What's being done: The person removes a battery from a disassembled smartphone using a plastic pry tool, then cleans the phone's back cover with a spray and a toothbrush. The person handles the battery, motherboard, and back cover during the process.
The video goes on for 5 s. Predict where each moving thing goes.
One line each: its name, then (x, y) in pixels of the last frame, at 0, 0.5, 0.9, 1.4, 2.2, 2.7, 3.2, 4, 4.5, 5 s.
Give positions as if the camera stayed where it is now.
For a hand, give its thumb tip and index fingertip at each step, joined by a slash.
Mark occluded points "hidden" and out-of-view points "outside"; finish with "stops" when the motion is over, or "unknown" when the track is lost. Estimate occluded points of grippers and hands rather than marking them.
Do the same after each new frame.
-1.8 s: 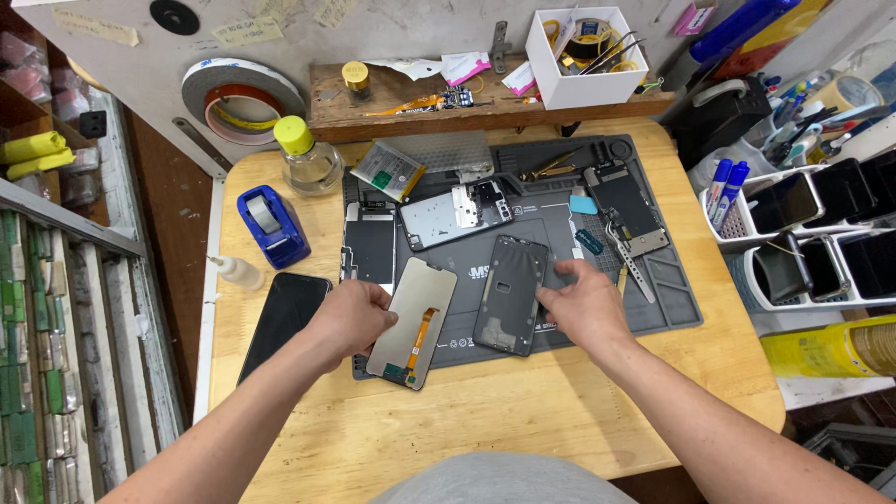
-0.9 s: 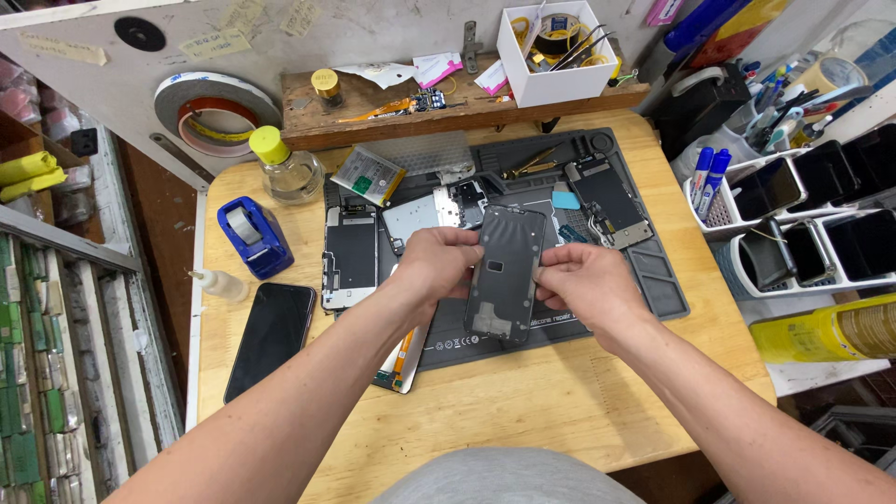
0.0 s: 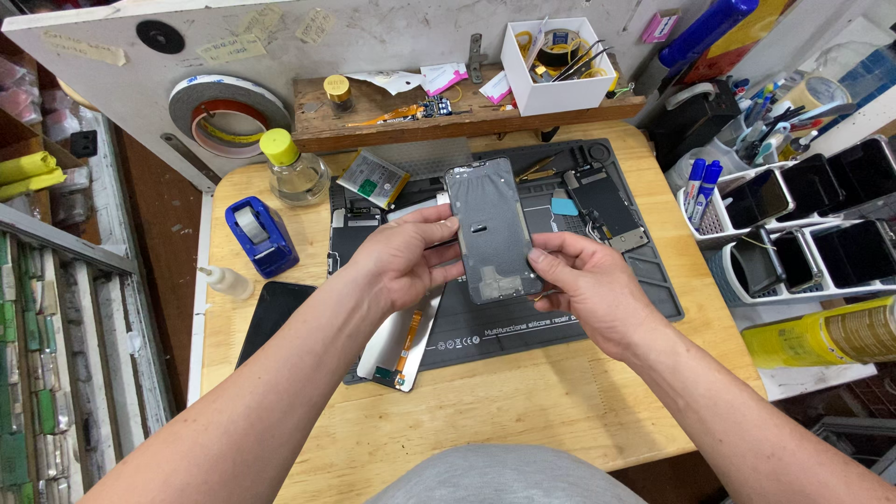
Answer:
dark gray phone frame: (491, 231) (494, 238) (466, 249) (458, 252) (555, 241) (602, 241) (686, 256) (788, 282) (800, 300) (771, 265)
white and teal toothbrush: hidden hidden hidden hidden hidden (815, 114) outside outside outside outside
clear plastic spray can cap: hidden outside outside outside outside outside outside outside (860, 298) outside
left hand: (454, 222)/(462, 210) (457, 209)/(471, 208) (420, 186)/(502, 222) (413, 193)/(489, 225) (515, 172)/(593, 216) (563, 169)/(643, 220) (663, 174)/(740, 248) (772, 180)/(862, 276) (785, 216)/(835, 279) (752, 180)/(817, 253)
right hand: (536, 254)/(521, 248) (530, 268)/(520, 266) (497, 284)/(491, 281) (492, 288)/(486, 295) (739, 155)/(733, 157) (769, 124)/(782, 122) outside outside (845, 322)/outside outside

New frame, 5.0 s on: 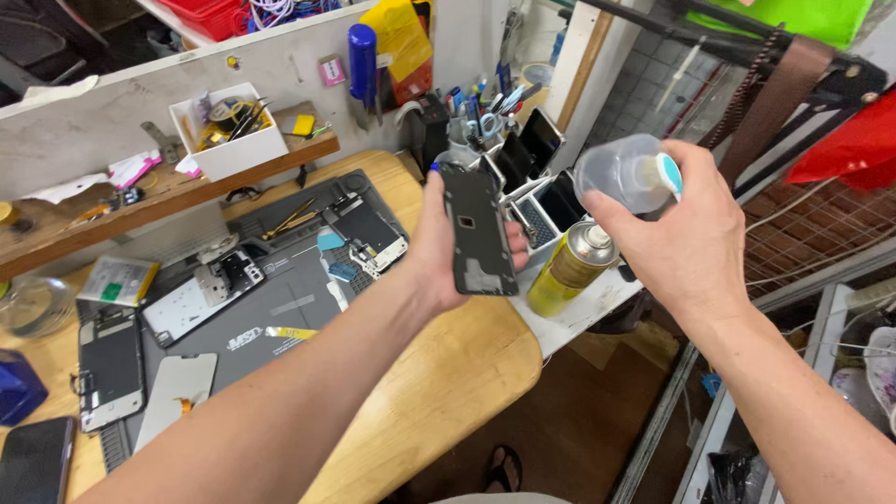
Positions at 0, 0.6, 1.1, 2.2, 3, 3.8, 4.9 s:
dark gray phone frame: (477, 232) (365, 259) (447, 236) (558, 248) (540, 251) (526, 253) (466, 267)
white and teal toothbrush: (672, 179) (477, 232) (604, 268) (680, 243) (685, 255) (695, 262) (588, 199)
clear plastic spray can cap: (622, 175) (457, 239) hidden (469, 230) (469, 230) hidden hidden
left hand: (429, 171)/(507, 211) (308, 204)/(392, 224) (415, 168)/(484, 198) (546, 178)/(605, 211) (524, 172)/(593, 213) (522, 167)/(587, 215) (463, 176)/(522, 234)
right hand: (595, 201)/(662, 147) (444, 261)/(487, 215) (578, 222)/(578, 238) (659, 240)/(654, 232) (657, 254)/(648, 209) (659, 252)/(644, 222) (551, 195)/(529, 166)

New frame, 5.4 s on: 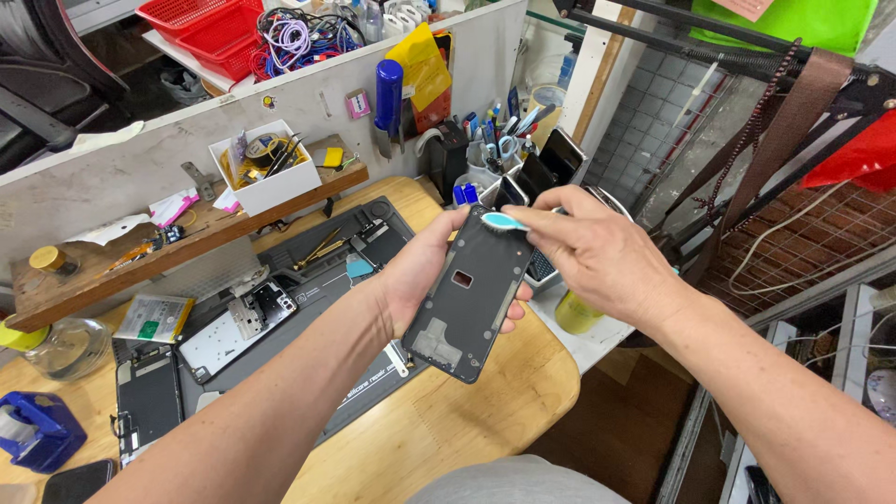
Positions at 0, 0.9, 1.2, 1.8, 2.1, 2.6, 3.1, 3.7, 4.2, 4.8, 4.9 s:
dark gray phone frame: (469, 293) (481, 295) (480, 292) (481, 290) (481, 290) (488, 291) (481, 276) (512, 269) (515, 276) (514, 294) (504, 295)
white and teal toothbrush: (557, 231) (565, 226) (569, 215) (573, 207) (570, 208) (608, 231) (680, 257) (690, 285) (685, 289) (606, 232) (610, 227)
left hand: (466, 205)/(526, 260) (470, 203)/(532, 260) (468, 200)/(529, 256) (470, 199)/(532, 256) (468, 200)/(534, 252) (468, 203)/(534, 256) (454, 204)/(524, 240) (487, 192)/(559, 230) (492, 193)/(567, 237) (504, 204)/(567, 262) (492, 207)/(557, 262)
right hand: (549, 226)/(526, 198) (548, 234)/(525, 202) (552, 229)/(531, 197) (553, 225)/(535, 194) (551, 228)/(532, 202) (571, 227)/(556, 205) (668, 263)/(658, 237) (651, 276)/(632, 242) (646, 278)/(632, 247) (590, 236)/(566, 203) (596, 233)/(568, 203)

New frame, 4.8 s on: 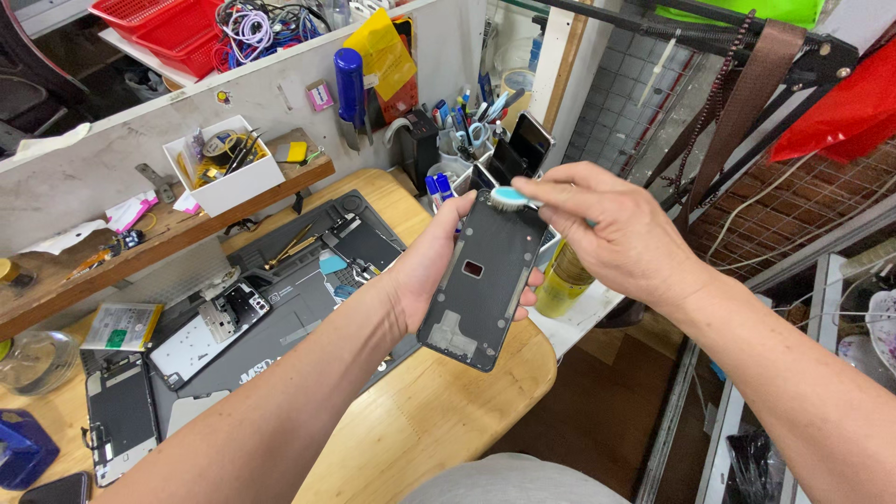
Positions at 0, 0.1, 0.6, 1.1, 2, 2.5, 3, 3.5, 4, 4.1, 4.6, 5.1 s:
dark gray phone frame: (482, 280) (472, 282) (456, 289) (460, 280) (450, 259) (447, 265) (438, 257) (394, 234) (257, 327) (232, 339) (226, 375) (247, 398)
white and teal toothbrush: (567, 213) (564, 210) (543, 216) (551, 222) (538, 221) (556, 214) (555, 211) (453, 285) (386, 351) (369, 354) (200, 339) (300, 220)
left hand: (467, 189)/(533, 246) (456, 193)/(523, 246) (444, 198)/(511, 253) (440, 190)/(507, 244) (422, 168)/(498, 216) (419, 175)/(494, 222) (402, 173)/(481, 215) (328, 188)/(402, 186) (236, 300)/(254, 300) (208, 313)/(227, 314) (205, 361)/(217, 357) (205, 412)/(219, 404)
right hand: (552, 218)/(526, 186) (558, 214)/(530, 186) (538, 216)/(512, 187) (542, 220)/(517, 189) (545, 225)/(529, 187) (550, 218)/(536, 185) (556, 207)/(547, 175) (492, 275)/(486, 272) (462, 323)/(465, 309) (459, 323)/(461, 305) (401, 309)/(396, 288) (368, 214)/(357, 208)

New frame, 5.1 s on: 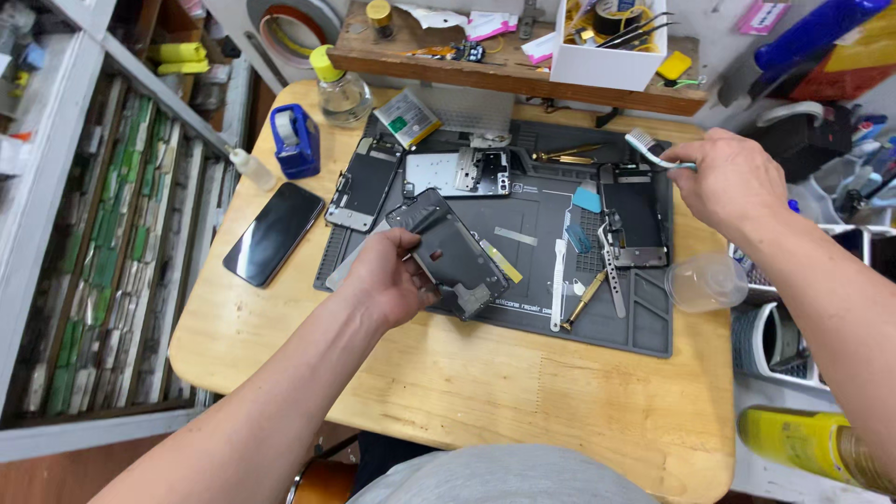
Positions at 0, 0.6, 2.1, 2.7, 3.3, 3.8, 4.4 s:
dark gray phone frame: (448, 255) (489, 268) stops
white and teal toothbrush: (679, 162) (614, 148) (581, 109) stops
black phone screen assembly: (634, 216) (634, 216) (624, 195) (609, 170) (328, 212) (279, 225) (290, 215)
left hand: (415, 238)/(427, 240) (462, 268)/(462, 272) (383, 204)/(348, 171) (443, 190)/(436, 180) (306, 204)/(328, 194) (306, 242)/(256, 195) (316, 233)/(275, 192)
right hand: (677, 178)/(669, 162) (616, 182)/(618, 171) (604, 236)/(663, 170) (607, 217)/(645, 130) (466, 231)/(481, 174) (510, 237)/(517, 202) (578, 257)/(584, 246)

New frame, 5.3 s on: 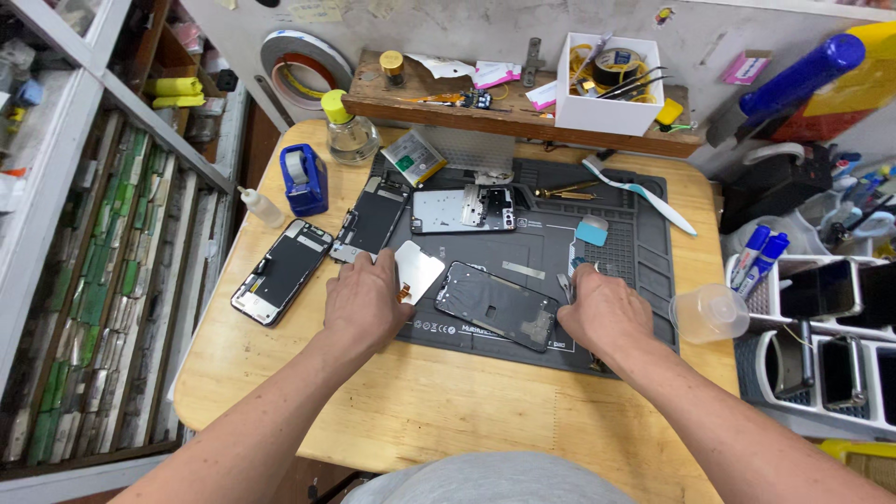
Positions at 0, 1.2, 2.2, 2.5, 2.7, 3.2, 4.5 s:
dark gray phone frame: (497, 305) (508, 309) (510, 301) (498, 292) stops
silver display panel with orange cable: (406, 280) (352, 321) stops
flat silver-white pry tool: (566, 286) (565, 286) (564, 309) (550, 290) (552, 288) (551, 294) (535, 284)
left hand: (410, 312)/(388, 270) (496, 339)/(470, 285) (495, 332)/(452, 281) (490, 311)/(441, 264) (483, 318)/(440, 261) stops
right hand: (577, 310)/(580, 288) (570, 293)/(564, 272) (567, 309)/(560, 299) (553, 288)/(548, 285) (559, 292)/(553, 275) (559, 296)/(553, 282) (544, 288)/(538, 281)

